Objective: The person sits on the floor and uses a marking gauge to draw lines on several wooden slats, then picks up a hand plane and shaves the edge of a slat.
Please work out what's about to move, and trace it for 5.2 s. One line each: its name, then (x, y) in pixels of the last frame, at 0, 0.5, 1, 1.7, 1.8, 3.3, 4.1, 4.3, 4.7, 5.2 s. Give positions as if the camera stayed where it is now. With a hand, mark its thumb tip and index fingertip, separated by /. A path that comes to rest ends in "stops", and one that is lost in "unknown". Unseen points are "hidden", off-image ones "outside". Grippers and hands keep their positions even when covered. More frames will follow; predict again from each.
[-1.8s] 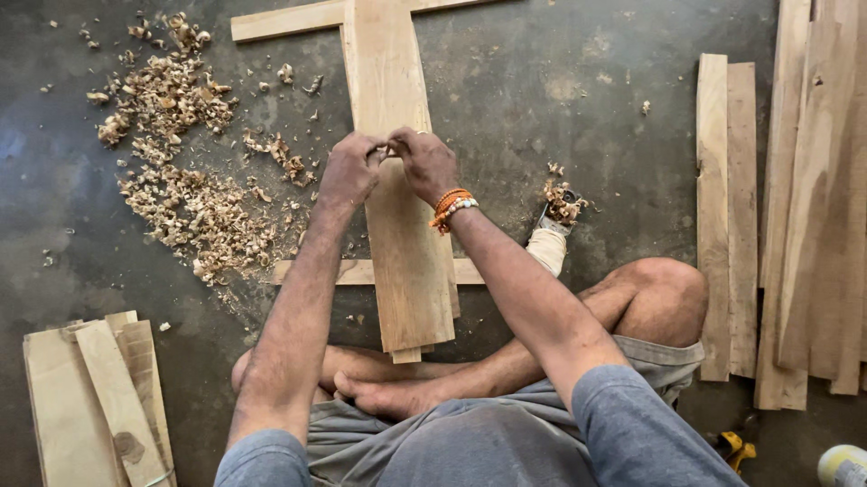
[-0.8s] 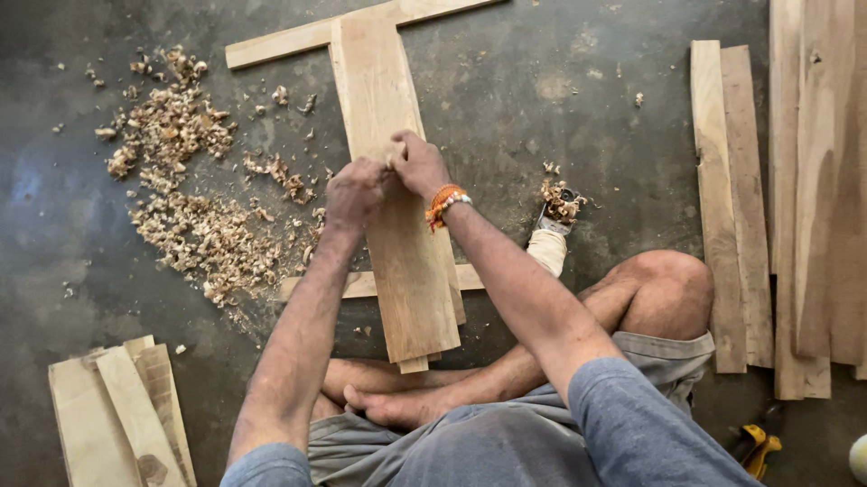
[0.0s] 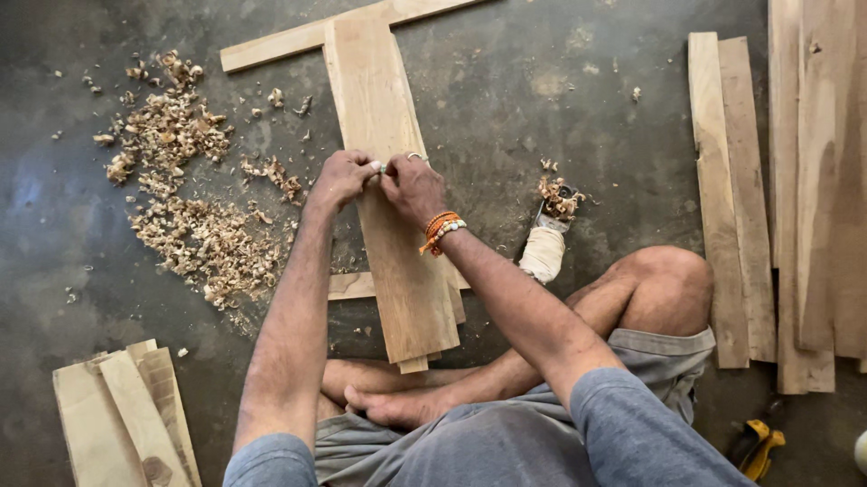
pale green tying strap: (378, 168) (379, 168) (394, 166) (465, 168) (468, 164) (432, 161) (462, 190) (469, 190) (401, 166) (372, 178)
left hand: (376, 167)/(372, 177) (365, 163)/(369, 149) (372, 163)/(371, 161) (340, 164)/(342, 170) (345, 169)/(347, 173) (379, 184)/(380, 182) (371, 185)/(365, 173) (349, 185)/(351, 181) (339, 177)/(356, 165) (376, 197)/(373, 195)
right hand: (383, 175)/(391, 172) (393, 172)/(397, 168) (414, 172)/(417, 159) (472, 159)/(474, 162) (473, 155)/(475, 158) (425, 139)/(430, 136) (452, 130)/(456, 131) (472, 129)/(475, 129) (409, 167)/(412, 162) (387, 179)/(387, 176)

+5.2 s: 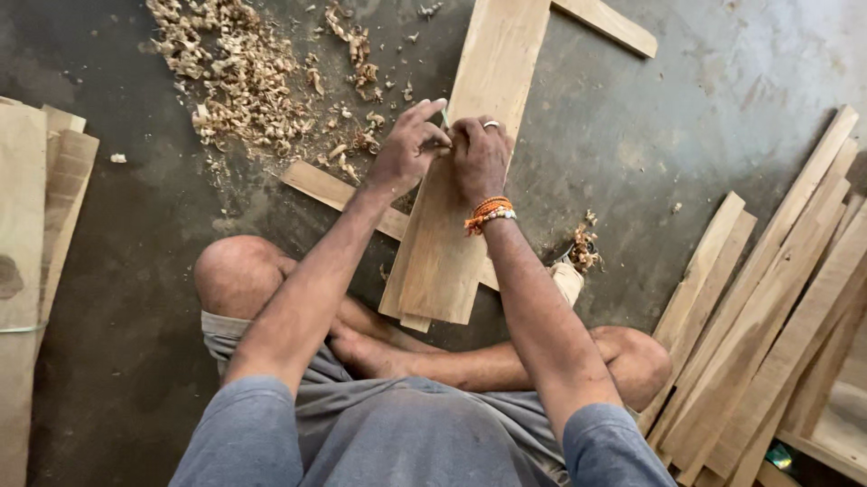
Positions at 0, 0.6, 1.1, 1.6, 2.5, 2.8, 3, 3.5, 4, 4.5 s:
pale green tying strap: (447, 124) (451, 134) (459, 139) (480, 140) (462, 131) (445, 111) (435, 111) (452, 116) (447, 111) (455, 111)
left hand: (442, 147)/(442, 143) (450, 132)/(449, 125) (454, 145)/(448, 136) (443, 118)/(441, 115) (425, 122)/(422, 121) (415, 125)/(414, 124) (423, 122)/(419, 122) (446, 108)/(446, 116) (451, 114)/(449, 109) (442, 106)/(452, 106)
right hand: (457, 133)/(458, 130) (453, 144)/(457, 139) (476, 144)/(478, 131) (514, 165)/(510, 163) (489, 132)/(493, 120) (471, 125)/(472, 120) (467, 133)/(461, 118) (463, 124)/(458, 113) (452, 102)/(455, 98) (465, 101)/(469, 99)

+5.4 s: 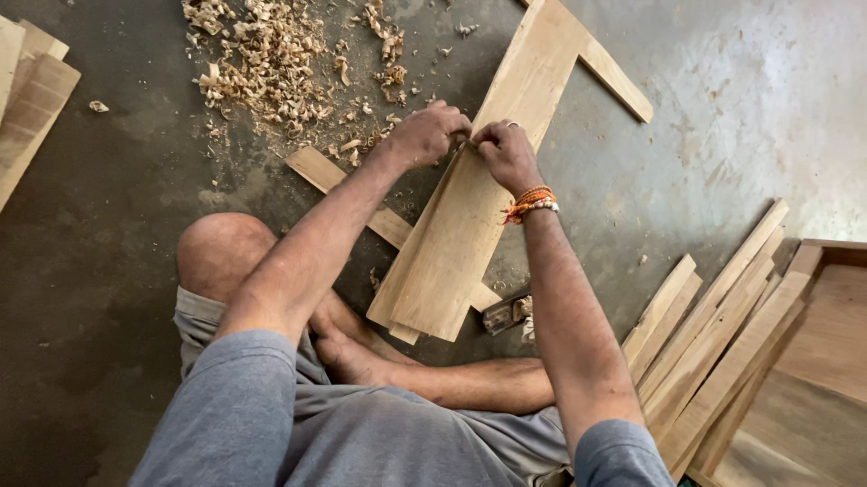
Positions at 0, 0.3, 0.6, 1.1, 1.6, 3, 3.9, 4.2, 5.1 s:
left hand: (454, 130)/(465, 136) (462, 139)/(467, 135) (463, 136)/(466, 134) (461, 136)/(464, 135) (448, 132)/(455, 130) (471, 132)/(468, 142) stops
right hand: (484, 143)/(479, 140) (469, 148)/(478, 150) (465, 142)/(478, 148) (473, 124)/(478, 108) (492, 143)/(496, 129) (460, 147)/(475, 147) (472, 141)/(480, 141) (480, 130)/(486, 132) (480, 141)/(484, 134)

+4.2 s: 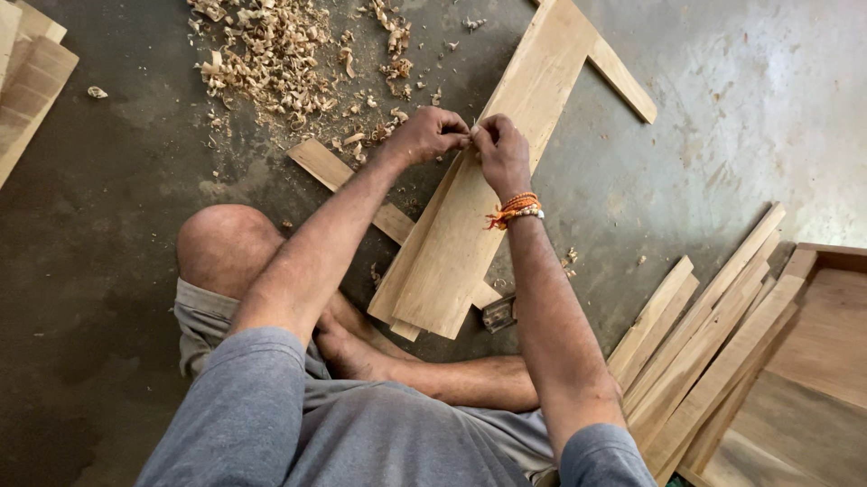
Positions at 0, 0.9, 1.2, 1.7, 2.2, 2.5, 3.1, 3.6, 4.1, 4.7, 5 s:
left hand: (467, 141)/(468, 137) (467, 135)/(468, 133) (462, 125)/(464, 132) (466, 125)/(457, 132) (465, 131)/(468, 138) (463, 132)/(466, 138) (465, 129)/(471, 126) (465, 130)/(472, 125) (457, 123)/(458, 130) (477, 129)/(457, 130) (468, 140)/(458, 127)
right hand: (475, 126)/(481, 128) (475, 138)/(479, 130) (473, 137)/(477, 134) (467, 136)/(470, 137) (468, 137)/(476, 133) (469, 137)/(477, 132) (474, 142)/(485, 142) (463, 140)/(482, 140) stops

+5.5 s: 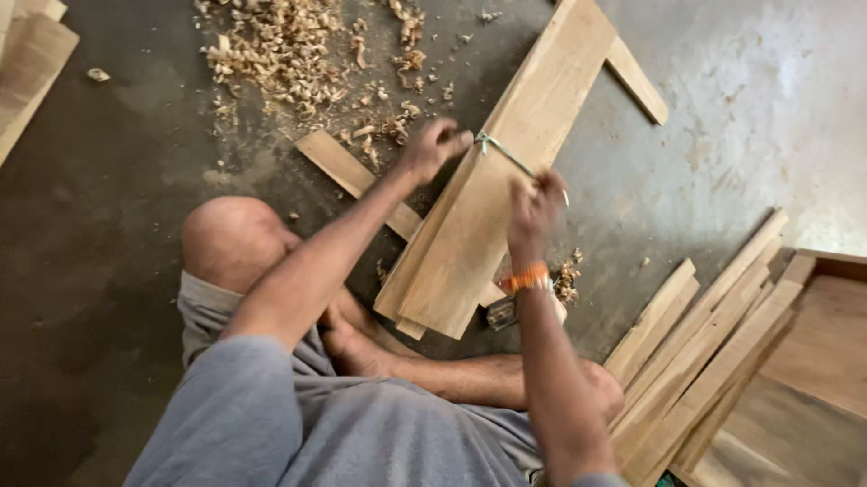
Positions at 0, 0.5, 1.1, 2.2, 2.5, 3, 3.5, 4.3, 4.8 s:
short stack of wide wooden planks: (508, 161) (510, 168) (499, 176) outside outside outside outside outside outside
pale green tying strap: (504, 153) (509, 164) (496, 174) outside outside outside outside outside outside
large tied bundle of long wooden slats: (27, 54) (27, 54) (27, 54) (27, 54) (27, 54) (27, 54) (27, 54) outside hidden
left hand: (468, 138)/(452, 126) (490, 189)/(445, 171) (477, 207)/(476, 200) outside outside outside outside outside unknown
right hand: (514, 178)/(536, 169) (468, 315)/(473, 290) (468, 330)/(461, 308) (359, 223)/(374, 179) (337, 225)/(354, 180) (338, 234)/(354, 187) (335, 251)/(348, 204) (354, 265)/(368, 228) (354, 273)/(365, 236)

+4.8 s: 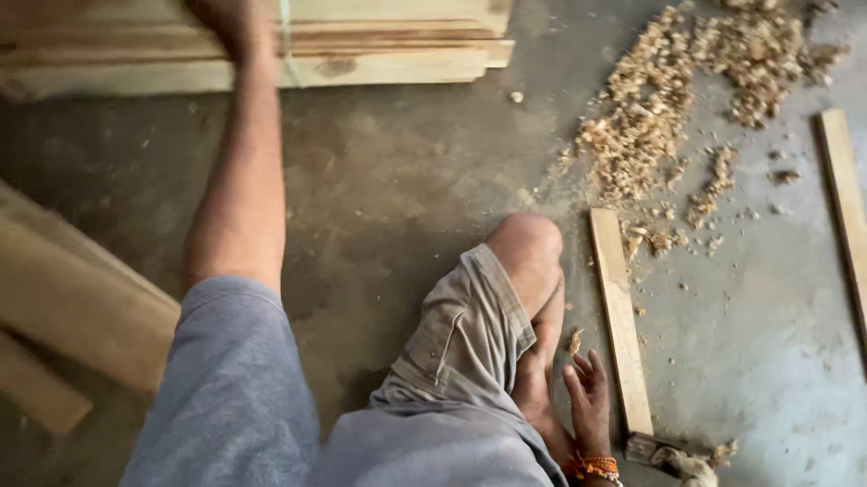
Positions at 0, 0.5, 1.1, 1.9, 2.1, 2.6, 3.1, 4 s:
large tied bundle of long wooden slats: hidden hidden outside (89, 46) (8, 52) (240, 131) stops
right hand: (568, 372)/(590, 349) (550, 382)/(576, 365) (541, 379)/(563, 367) (532, 388)/(542, 374) (534, 393)/(537, 383) (521, 419)/(519, 406) (549, 478)/(554, 485) outside

